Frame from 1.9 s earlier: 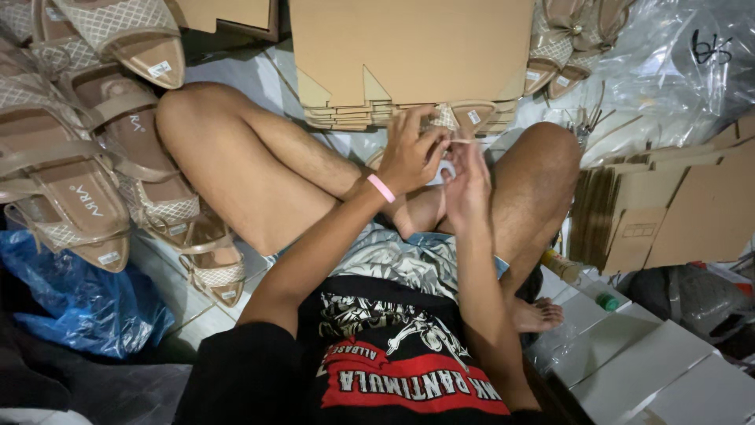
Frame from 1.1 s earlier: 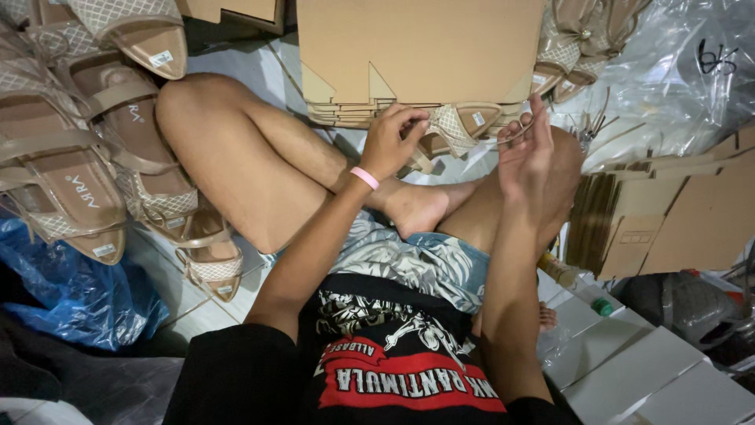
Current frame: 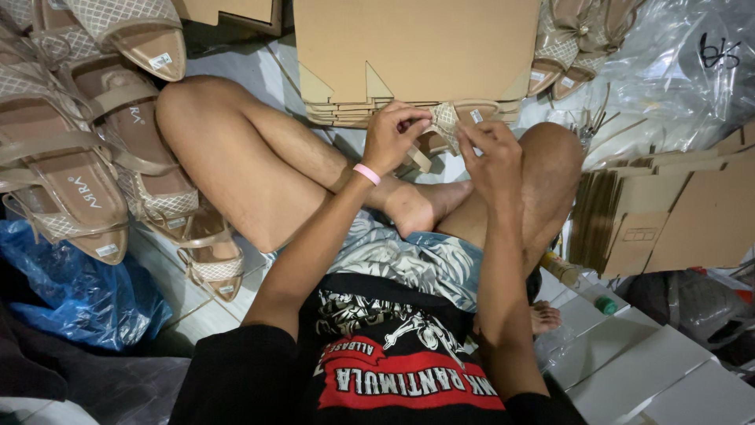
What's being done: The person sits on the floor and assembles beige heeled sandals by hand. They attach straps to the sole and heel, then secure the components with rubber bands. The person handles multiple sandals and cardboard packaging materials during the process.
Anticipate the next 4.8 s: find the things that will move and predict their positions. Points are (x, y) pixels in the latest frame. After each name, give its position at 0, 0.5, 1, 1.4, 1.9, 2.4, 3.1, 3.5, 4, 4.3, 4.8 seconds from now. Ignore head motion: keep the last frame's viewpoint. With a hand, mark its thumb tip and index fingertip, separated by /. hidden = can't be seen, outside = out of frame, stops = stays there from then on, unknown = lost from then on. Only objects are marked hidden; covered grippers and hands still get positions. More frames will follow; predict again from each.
thin beige strap: (446, 123) (443, 122) (442, 121) (442, 121) (441, 118) (459, 104) (429, 121) (436, 122) (428, 116) (429, 113) (438, 114)
left hand: (427, 124)/(427, 115) (429, 126)/(430, 114) (429, 124)/(430, 113) (429, 123)/(433, 111) (433, 128)/(434, 99) (418, 125)/(445, 95) (382, 132)/(390, 124) (418, 128)/(420, 124) (402, 133)/(412, 125) (403, 134)/(418, 135) (417, 153)/(426, 148)
right hand: (460, 135)/(462, 122) (456, 131)/(456, 120) (451, 129)/(453, 121) (448, 130)/(453, 126) (445, 125)/(449, 123) (472, 110)/(478, 96) (471, 118)/(472, 115) (449, 130)/(460, 109) (434, 130)/(436, 114) (437, 130)/(438, 114) (443, 132)/(439, 114)

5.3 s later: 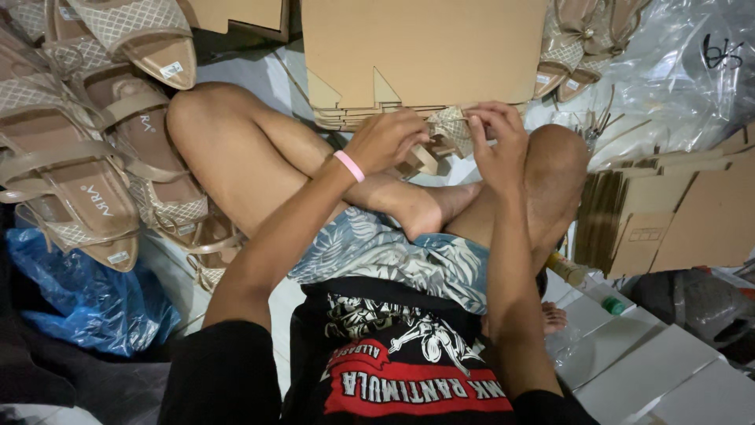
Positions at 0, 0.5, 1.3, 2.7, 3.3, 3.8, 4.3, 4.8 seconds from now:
left hand: (421, 138)/(422, 133) (415, 131)/(420, 125) (428, 122)/(423, 110) (429, 124)/(429, 120) (428, 125)/(430, 122) (431, 123)/(432, 121) (432, 123)/(431, 117) (431, 121)/(437, 116)
right hand: (474, 119)/(471, 112) (463, 131)/(467, 126) (462, 129)/(466, 118) stops

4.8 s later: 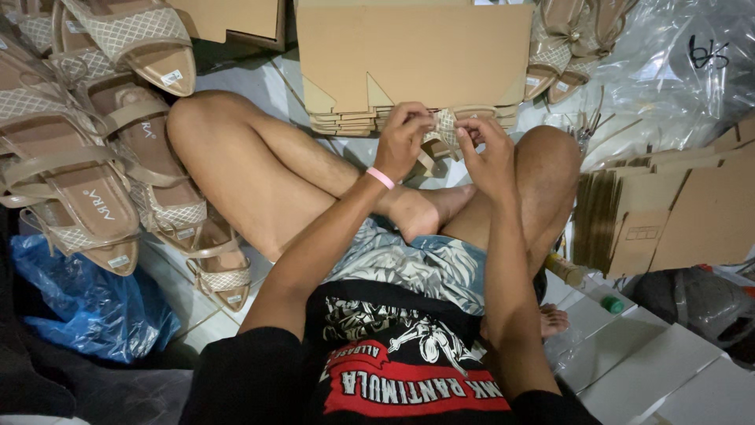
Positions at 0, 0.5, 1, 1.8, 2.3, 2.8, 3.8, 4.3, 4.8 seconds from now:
left hand: (426, 127)/(431, 122) (422, 127)/(427, 118) (420, 126)/(427, 121) (431, 130)/(432, 123) (428, 131)/(432, 123) (431, 133)/(430, 125) (428, 128)/(431, 114) (431, 121)/(433, 109) (427, 126)/(434, 104)
right hand: (460, 131)/(460, 123) (449, 130)/(452, 121) (439, 134)/(440, 121) (457, 144)/(457, 128) (457, 134)/(452, 122) (445, 135)/(446, 123) (449, 132)/(449, 118) (455, 123)/(457, 116) (457, 142)/(460, 126)

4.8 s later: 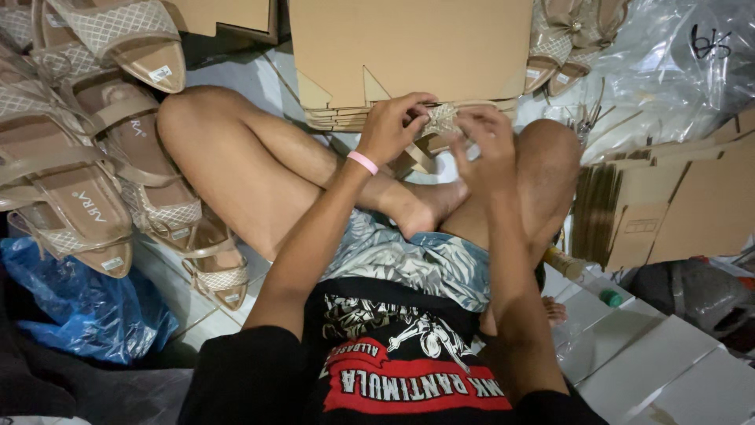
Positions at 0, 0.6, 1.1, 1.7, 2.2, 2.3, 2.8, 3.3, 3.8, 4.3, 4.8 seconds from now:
left hand: (425, 120)/(432, 96) (425, 124)/(424, 109) (428, 121)/(428, 112) (430, 117)/(428, 113) (433, 119)/(432, 113) (433, 120)/(433, 116) (425, 119)/(429, 109) (425, 118)/(424, 108) (424, 114)/(425, 111) (436, 114)/(431, 113) (429, 121)/(430, 120)
right hand: (456, 136)/(458, 120) (438, 125)/(446, 115) (461, 126)/(464, 115) (457, 125)/(455, 134) (452, 133)/(455, 131) (450, 132)/(453, 129) (447, 127)/(456, 124) (437, 126)/(443, 117) (463, 139)/(468, 129) (443, 134)/(449, 130) (445, 140)/(452, 141)

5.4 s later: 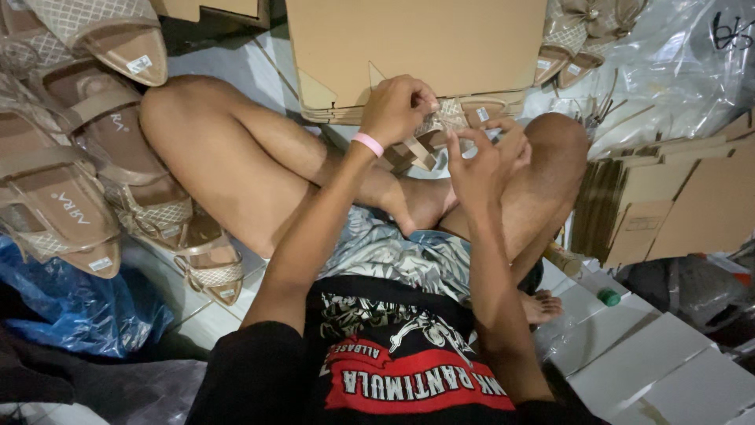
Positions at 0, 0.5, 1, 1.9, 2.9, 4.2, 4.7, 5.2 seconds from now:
thin beige strap: (441, 113) (442, 110) (430, 102) (442, 113) stops
left hand: (431, 108)/(430, 104) (430, 107)/(432, 105) (423, 88)/(424, 88) (432, 105)/(433, 101) (439, 106)/(433, 104) (438, 106)/(435, 102) (441, 108)/(438, 109) (435, 103)/(433, 99)
right hand: (450, 137)/(459, 136) (443, 123)/(447, 119) (438, 139)/(448, 133) (447, 133)/(455, 134) (439, 130)/(446, 133) (437, 141)/(453, 136) (444, 136)/(452, 133) (448, 138)/(455, 140)

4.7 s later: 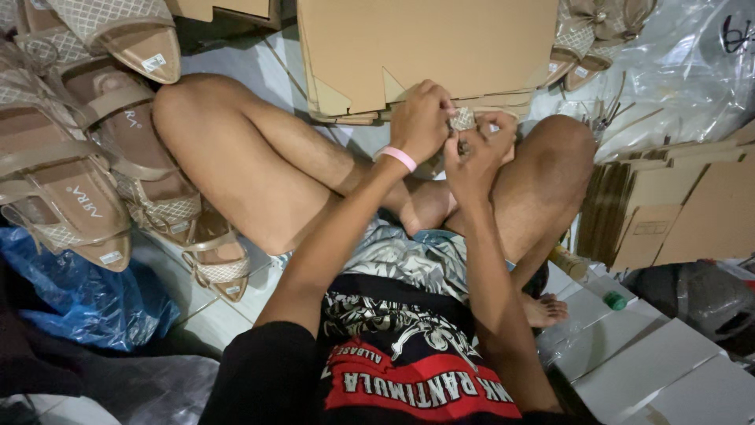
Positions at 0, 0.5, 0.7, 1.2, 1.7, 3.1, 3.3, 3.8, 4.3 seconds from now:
beige sandal with woven strap: (455, 128) (455, 128) (455, 128) (455, 128) (440, 125) (444, 109) stops
thin beige strap: (454, 119) (450, 118) (427, 121) (430, 127) hidden (431, 97) (430, 98) (429, 98) (417, 101)
left hand: (448, 111)/(445, 111) (443, 106)/(440, 102) (423, 121)/(417, 111) (419, 145)/(420, 138) (401, 142)/(411, 127) (420, 100)/(424, 92) (419, 102)/(423, 93) (418, 102)/(418, 95) (408, 104)/(406, 87)
right hand: (451, 138)/(459, 135) (455, 141)/(462, 142) (486, 136)/(493, 126) (467, 127)/(474, 112) (450, 125)/(465, 82) (438, 100)/(446, 96) (438, 100)/(445, 95) (438, 98)/(447, 96) (473, 114)/(488, 90)

